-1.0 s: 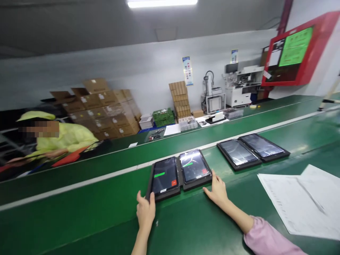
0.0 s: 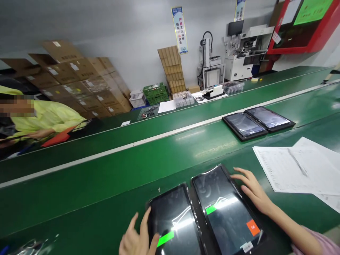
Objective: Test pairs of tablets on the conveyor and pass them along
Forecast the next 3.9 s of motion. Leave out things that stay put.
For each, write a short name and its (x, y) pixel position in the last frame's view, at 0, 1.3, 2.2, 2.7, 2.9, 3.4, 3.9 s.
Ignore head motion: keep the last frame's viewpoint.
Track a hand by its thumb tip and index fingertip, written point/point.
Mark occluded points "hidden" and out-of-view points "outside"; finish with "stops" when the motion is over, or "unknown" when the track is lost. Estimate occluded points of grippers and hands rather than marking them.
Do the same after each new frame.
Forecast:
left hand: (156, 220)/(155, 205) (181, 180)/(185, 180) (183, 176)/(187, 178) (185, 174)/(184, 182) (183, 171)/(182, 181) (192, 186)/(194, 179) (182, 184)/(189, 175)
right hand: (241, 187)/(231, 180) (221, 171)/(214, 171) (228, 167)/(220, 169) (229, 165)/(221, 165) (227, 164)/(221, 163) (224, 161)/(221, 169) (229, 163)/(219, 166)

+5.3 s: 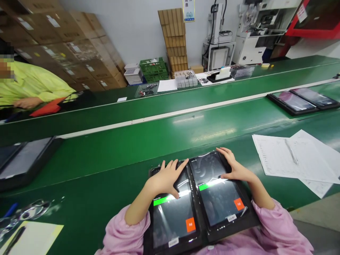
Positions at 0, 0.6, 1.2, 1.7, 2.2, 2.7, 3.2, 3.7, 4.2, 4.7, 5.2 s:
black foam tray with two tablets: (197, 200) (197, 199) (196, 200) (197, 199) (195, 201) (194, 181) (195, 195) (195, 196) (193, 176) stops
left hand: (175, 199)/(187, 159) (177, 188)/(187, 174) (178, 188)/(188, 175) (178, 187)/(188, 172) (178, 188)/(186, 160) (186, 174)/(186, 159) (178, 183)/(183, 160) (154, 199)/(145, 176) (155, 192)/(144, 172) (154, 204)/(144, 189) (155, 204)/(146, 190)
right hand: (220, 175)/(216, 149) (224, 165)/(223, 159) (225, 166)/(225, 164) (224, 165)/(223, 160) (225, 164)/(222, 153) (220, 152)/(218, 143) (216, 145)/(213, 152) (235, 157)/(229, 154) (233, 153)/(229, 148) (233, 183)/(225, 176) (220, 209)/(210, 201)

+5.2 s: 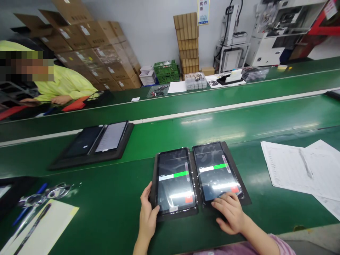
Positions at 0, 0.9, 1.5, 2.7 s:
black foam tray with two tablets: (195, 177) (195, 180) (197, 180) (189, 127)
left hand: (156, 201)/(150, 186) (187, 163)/(187, 154) (193, 160)/(191, 152) (178, 137)/(174, 130)
right hand: (220, 215)/(209, 205) (224, 165)/(220, 158) (224, 150)/(223, 147) (238, 144)/(238, 142)

